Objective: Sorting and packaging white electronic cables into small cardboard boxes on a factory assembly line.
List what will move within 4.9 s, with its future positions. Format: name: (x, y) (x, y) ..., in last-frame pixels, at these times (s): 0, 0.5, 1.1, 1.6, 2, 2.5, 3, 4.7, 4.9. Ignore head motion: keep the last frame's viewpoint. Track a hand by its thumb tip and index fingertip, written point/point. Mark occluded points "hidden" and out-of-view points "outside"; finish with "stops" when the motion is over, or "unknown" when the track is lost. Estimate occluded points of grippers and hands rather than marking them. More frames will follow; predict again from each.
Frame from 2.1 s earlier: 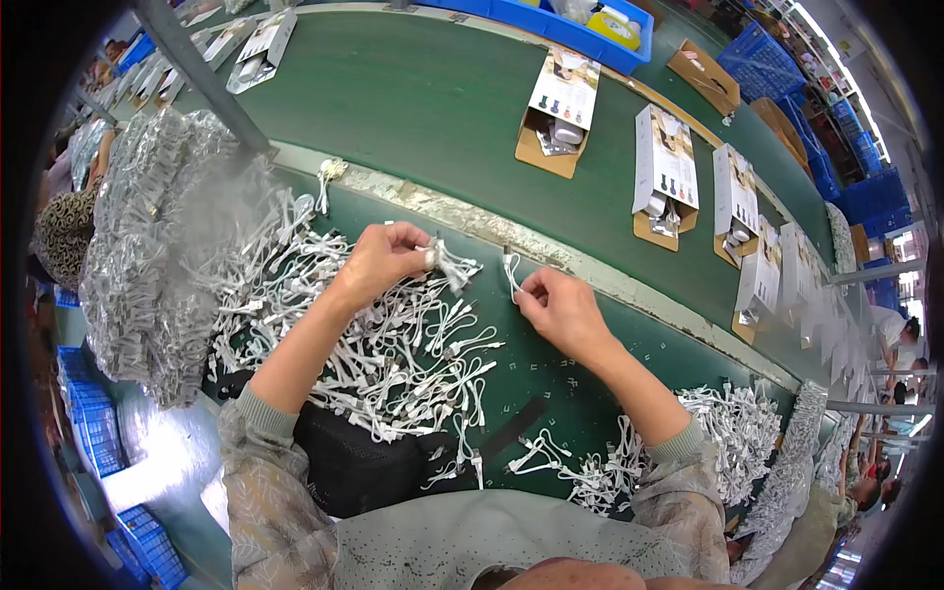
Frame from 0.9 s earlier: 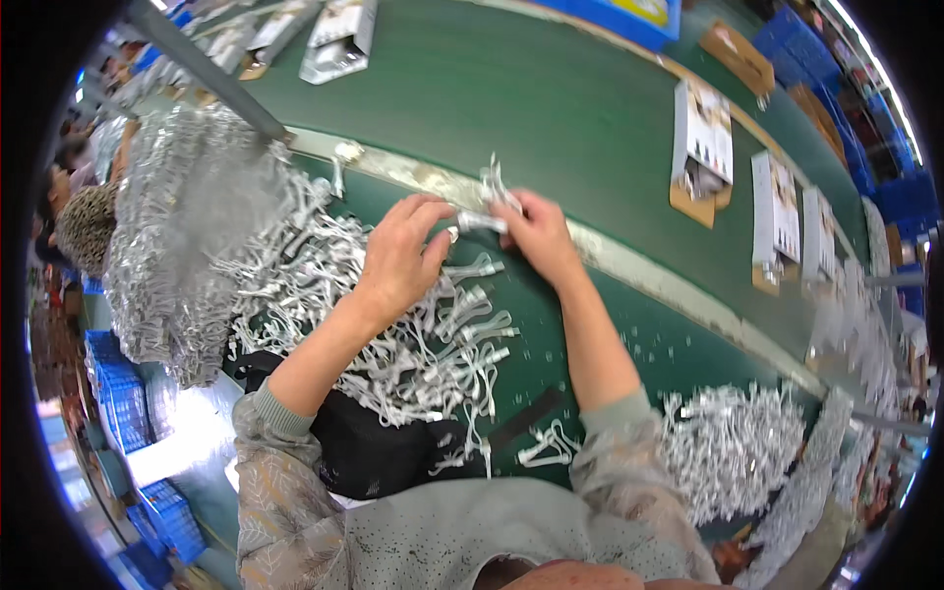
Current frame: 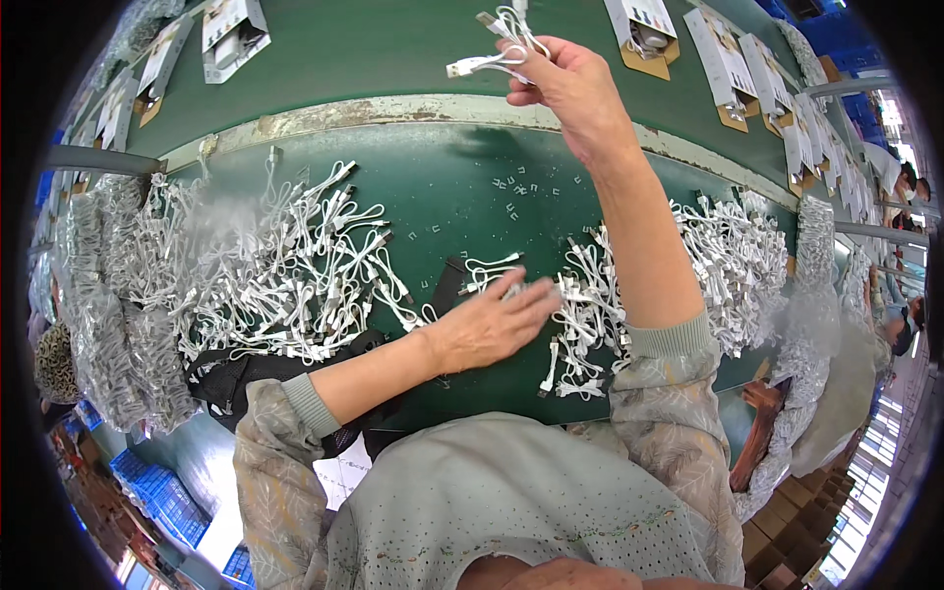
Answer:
bunch of white cables: (504, 41) (563, 125) (525, 203) (513, 210) (515, 204) (512, 196) (544, 184) hidden hidden
white coiled cable: (491, 273) (474, 259) (477, 258) (471, 232) (481, 234) (466, 219) (483, 174) (487, 72) (511, 54)
white coiled cable: hidden hidden hidden hidden hidden hidden hidden (599, 47) (615, 32)
left hand: (515, 336)/(544, 313) (449, 264)/(444, 240) (476, 238)/(456, 226) (463, 219)/(455, 224) (478, 235)/(474, 231) (465, 206)/(467, 208) (475, 178)/(480, 192) (473, 97)/(469, 105) (501, 75)/(500, 84)
right hand: (503, 47)/(502, 61) (560, 134)/(556, 136) (533, 229)/(529, 234) (485, 247)/(493, 247) (484, 243)/(497, 240) (498, 237)/(503, 233) (532, 205)/(537, 201) (608, 65)/(614, 75) (623, 36)/(627, 42)

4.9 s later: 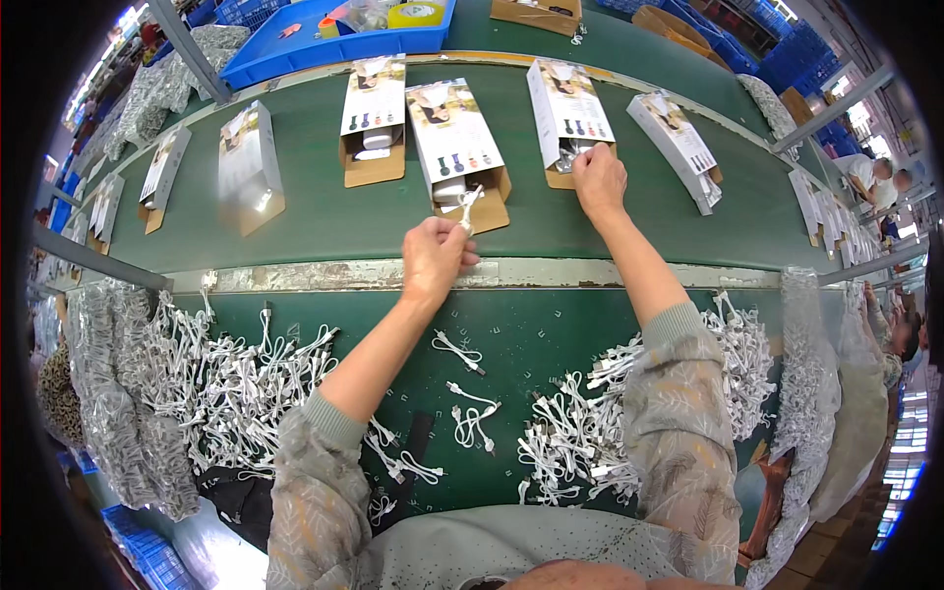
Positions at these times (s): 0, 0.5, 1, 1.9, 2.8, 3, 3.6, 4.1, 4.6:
white coiled cable: (469, 206) (521, 190) hidden hidden hidden hidden hidden hidden hidden
white coiled cable: (572, 155) (605, 170) (605, 170) hidden hidden hidden hidden hidden hidden
white coiled cable: (459, 351) (459, 351) (448, 337) (572, 155) hidden hidden hidden hidden hidden
white coiled cable: (474, 420) (474, 420) (482, 423) (484, 389) (485, 397) (489, 394) (489, 399) (462, 395) (462, 395)
white coiled cable: hidden hidden hidden (551, 397) (572, 179) (604, 174) hidden hidden hidden
white coiled cable: hidden hidden hidden hidden hidden hidden (571, 378) (543, 245) (545, 151)
left hand: (463, 227)/(464, 233) (495, 252)/(500, 243) (426, 349)/(420, 338) (576, 169)/(568, 173) (467, 366)/(473, 355) (471, 363)/(478, 355) (451, 380)/(450, 376) (545, 397)/(549, 389) (502, 412)/(496, 404)
right hand: (582, 155)/(587, 160) (539, 273)/(539, 268) (506, 393)/(511, 391) (558, 398)/(555, 381) (591, 184)/(591, 190) (610, 180)/(610, 183) (579, 375)/(585, 371) (557, 228)/(556, 230) (552, 160)/(567, 155)

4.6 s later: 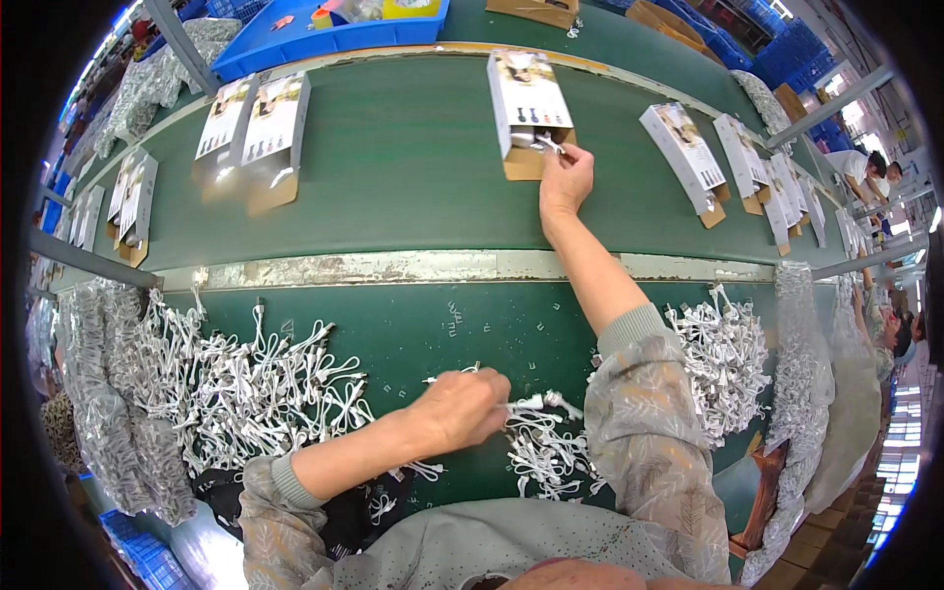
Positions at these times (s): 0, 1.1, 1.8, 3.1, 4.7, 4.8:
white coiled cable: (516, 406) (393, 158) (393, 158) hidden hidden hidden
white coiled cable: hidden (521, 341) (356, 149) (490, 155) hidden hidden
white coiled cable: hidden hidden (282, 330) (236, 306) (396, 165) (383, 176)
white coiled cable: hidden hidden hidden (324, 286) (358, 332) (360, 315)
left hand: (504, 409)/(498, 400) (370, 238)/(372, 224) (313, 339)/(309, 333) (271, 292)/(272, 284) (408, 168)/(406, 154) (400, 204)/(401, 186)
right hand: (555, 152)/(570, 147) (522, 326)/(520, 319) (389, 154)/(382, 143) (362, 283)/(367, 273) (398, 326)/(404, 320) (410, 315)/(415, 312)

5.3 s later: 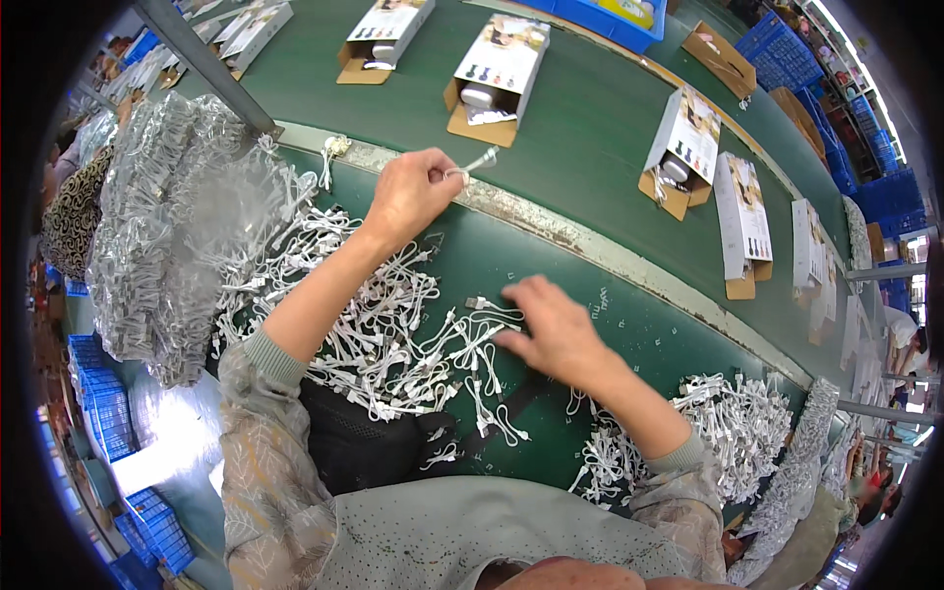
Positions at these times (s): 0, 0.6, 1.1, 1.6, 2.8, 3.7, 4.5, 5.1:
white coiled cable: (475, 165) (567, 141) (567, 141) (567, 141) hidden hidden hidden hidden
white coiled cable: (494, 311) (543, 258) (541, 209) (538, 111) hidden hidden hidden hidden
white coiled cable: hidden hidden (475, 345) (453, 264) (381, 266) (521, 102) (604, 146) (604, 146)
white coiled cable: hidden hidden hidden (435, 300) (435, 300) (497, 235) (503, 200) (568, 111)
white coiled cable: hidden hidden hidden hidden hidden (527, 218) (565, 195) (544, 199)
left hand: (458, 178)/(448, 179) (511, 223)/(515, 217) (458, 339)/(461, 330) (434, 278)/(432, 279) (380, 268)/(375, 273) (514, 138)/(511, 119) (461, 210)/(459, 221) (538, 114)/(534, 115)
right hand: (506, 332)/(512, 293) (546, 271)/(546, 274) (557, 225)/(543, 223) (536, 122)/(529, 123) (491, 278)/(495, 252) (528, 215)/(527, 214) (564, 193)/(553, 191) (537, 202)/(533, 202)

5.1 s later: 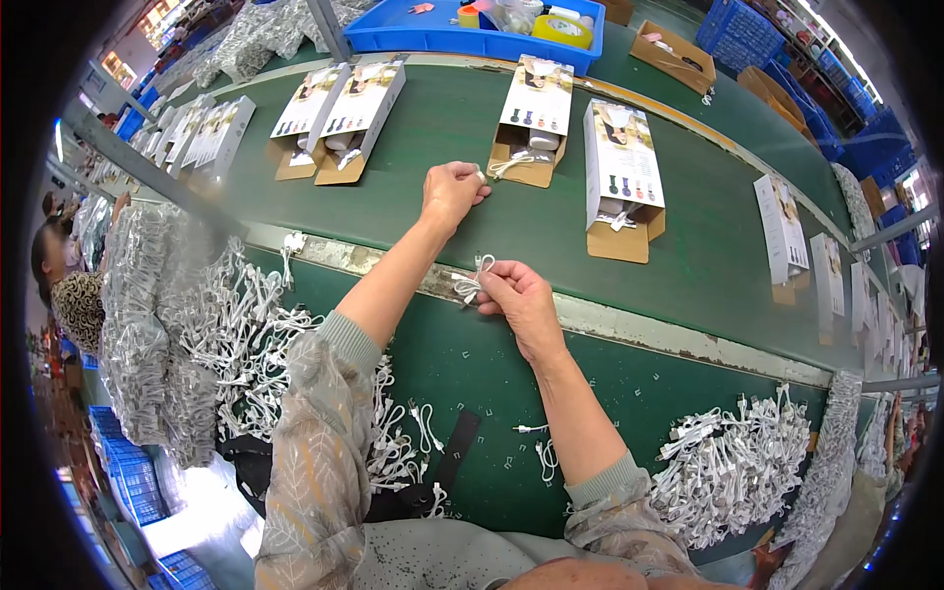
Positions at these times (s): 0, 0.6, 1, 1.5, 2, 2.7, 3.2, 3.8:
white coiled cable: (512, 162) (512, 162) (620, 185) (681, 206) hidden hidden hidden hidden
white coiled cable: (474, 280) (518, 281) (616, 218) (631, 230) (478, 179) (547, 219) (547, 219) hidden
white coiled cable: hidden hidden hidden hidden hidden (373, 332) (350, 285) (435, 200)
white coiled cable: hidden hidden hidden hidden hidden (442, 348) (455, 218) (493, 210)
left hand: (481, 173)/(479, 174) (494, 245)/(488, 248) (466, 234)/(473, 219) (499, 205)/(526, 170) (317, 344)/(319, 314) (371, 340)/(375, 331) (345, 290)/(345, 290) (426, 194)/(431, 178)
right hand: (483, 273)/(482, 272) (538, 241)/(531, 245) (626, 192)/(628, 192) (655, 212)/(650, 217) (510, 191)/(503, 177) (445, 347)/(454, 329) (464, 230)/(469, 227) (487, 240)/(494, 232)

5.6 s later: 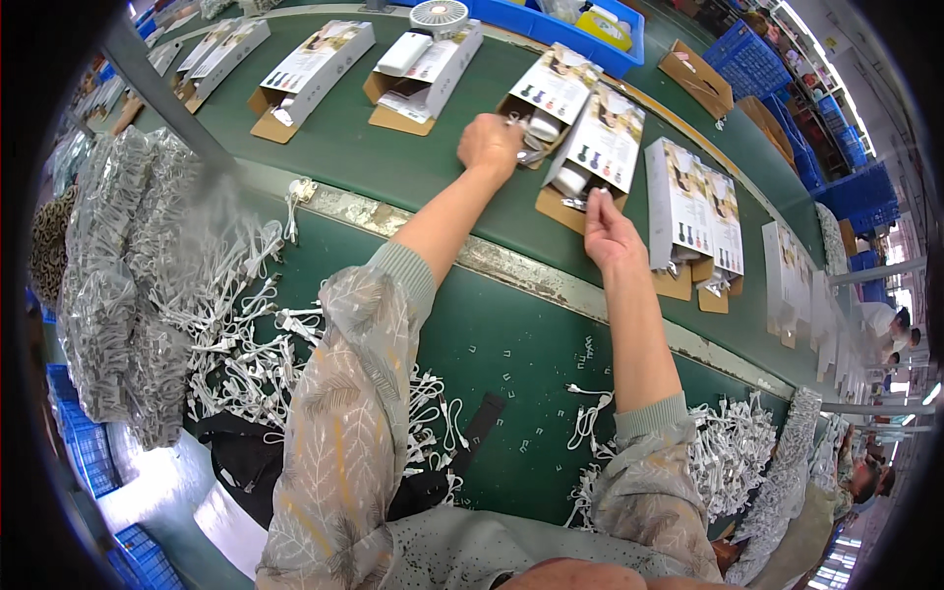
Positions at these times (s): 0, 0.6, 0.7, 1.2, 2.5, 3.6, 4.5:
white coiled cable: (527, 145) (596, 181) (596, 181) (596, 181) (596, 181) hidden hidden
white coiled cable: (584, 202) (660, 247) (660, 247) (660, 247) hidden hidden hidden
bunch of white cables: hidden (392, 321) (420, 329) (424, 310) (408, 307) hidden hidden
white coiled cable: hidden hidden (429, 389) (554, 214) (549, 213) hidden hidden
white coiled cable: hidden hidden hidden hidden hidden (444, 224) (501, 131)
white coiled cable: hidden hidden hidden hidden hidden (524, 235) (596, 188)
left hand: (522, 134)/(505, 137) (371, 341)/(371, 308) (393, 336)/(387, 320) (405, 297)/(407, 290) (394, 299)/(400, 284) (417, 235)/(410, 248) (492, 144)/(483, 133)
right hand: (608, 193)/(604, 195) (423, 396)/(417, 360) (444, 391)/(443, 372) (565, 227)/(557, 237) (550, 244)/(547, 250) (547, 254)/(535, 263) (547, 202)/(539, 216)

